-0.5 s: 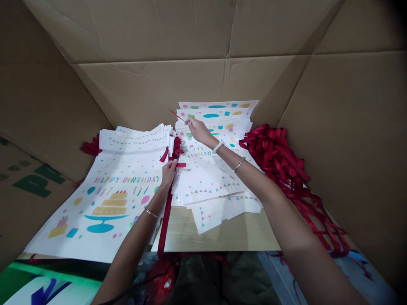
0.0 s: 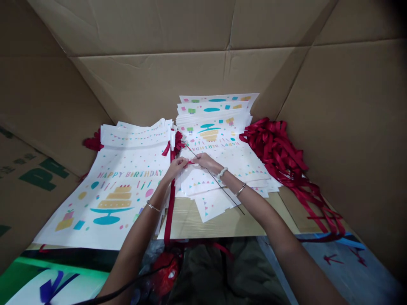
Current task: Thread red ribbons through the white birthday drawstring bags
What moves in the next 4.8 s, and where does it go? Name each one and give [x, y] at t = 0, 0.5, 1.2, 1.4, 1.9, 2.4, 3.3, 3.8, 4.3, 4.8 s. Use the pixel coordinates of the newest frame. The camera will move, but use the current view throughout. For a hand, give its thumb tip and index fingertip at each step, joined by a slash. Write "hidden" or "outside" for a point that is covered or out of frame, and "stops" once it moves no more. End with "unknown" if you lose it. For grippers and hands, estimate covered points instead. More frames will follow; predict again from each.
red ribbon: [171, 206] [171, 207] [171, 206] [171, 207] [172, 206] [172, 206] [172, 206] [171, 208] [165, 168] hidden
long thin metal threading needle: [211, 159] [218, 192] [214, 196] [216, 197] [218, 196] [220, 196] [217, 195] [215, 193] [155, 111] hidden
left hand: [189, 158]/[186, 166] [187, 159]/[184, 164] [189, 159]/[186, 166] [188, 159]/[186, 166] [187, 159]/[184, 166] [188, 159]/[184, 165] [187, 157]/[189, 161] [190, 157]/[192, 159] [162, 107]/[164, 110] unknown

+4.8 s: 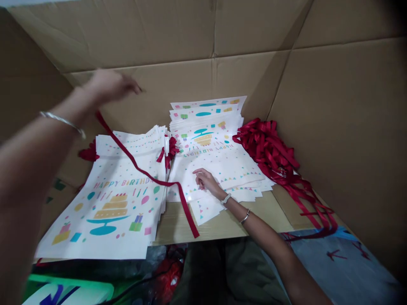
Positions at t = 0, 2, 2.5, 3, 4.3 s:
long thin metal threading needle: hidden [130, 195] [129, 199] [129, 201] [127, 203]

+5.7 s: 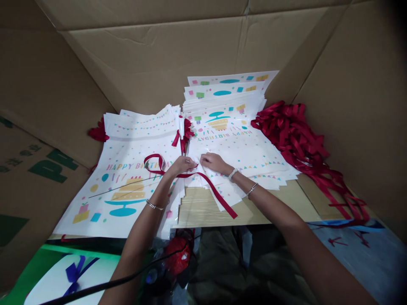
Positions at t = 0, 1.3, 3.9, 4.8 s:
long thin metal threading needle: [142, 180] [131, 184] [143, 184] [151, 184]
left hand: [198, 166]/[193, 168] [188, 166]/[184, 168] [194, 165]/[191, 168] [199, 166]/[194, 169]

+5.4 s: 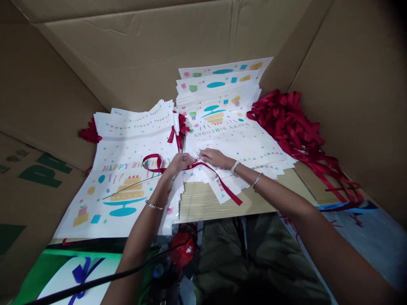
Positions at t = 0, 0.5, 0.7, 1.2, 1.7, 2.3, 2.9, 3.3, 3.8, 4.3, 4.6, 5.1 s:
long thin metal threading needle: [149, 179] [146, 178] [142, 178] [141, 178] [142, 176] [142, 178] [142, 177] [142, 178] [146, 179] [149, 179] stops

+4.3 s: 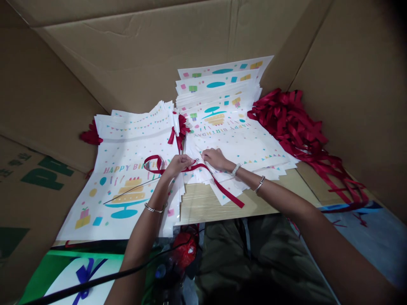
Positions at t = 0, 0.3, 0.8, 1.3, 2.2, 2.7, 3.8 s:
long thin metal threading needle: [149, 181] [149, 182] [150, 182] [151, 183] [140, 176] [143, 176] [143, 184]
left hand: [196, 162]/[192, 164] [197, 163]/[193, 166] [198, 163]/[194, 166] [198, 163]/[195, 166] [195, 163]/[190, 166] [199, 163]/[193, 165] [174, 172]/[167, 179]
right hand: [204, 156]/[203, 161] [204, 156]/[204, 161] [204, 156]/[204, 161] [204, 156]/[203, 161] [202, 163]/[200, 161] [202, 166]/[198, 163] [205, 166]/[199, 162]

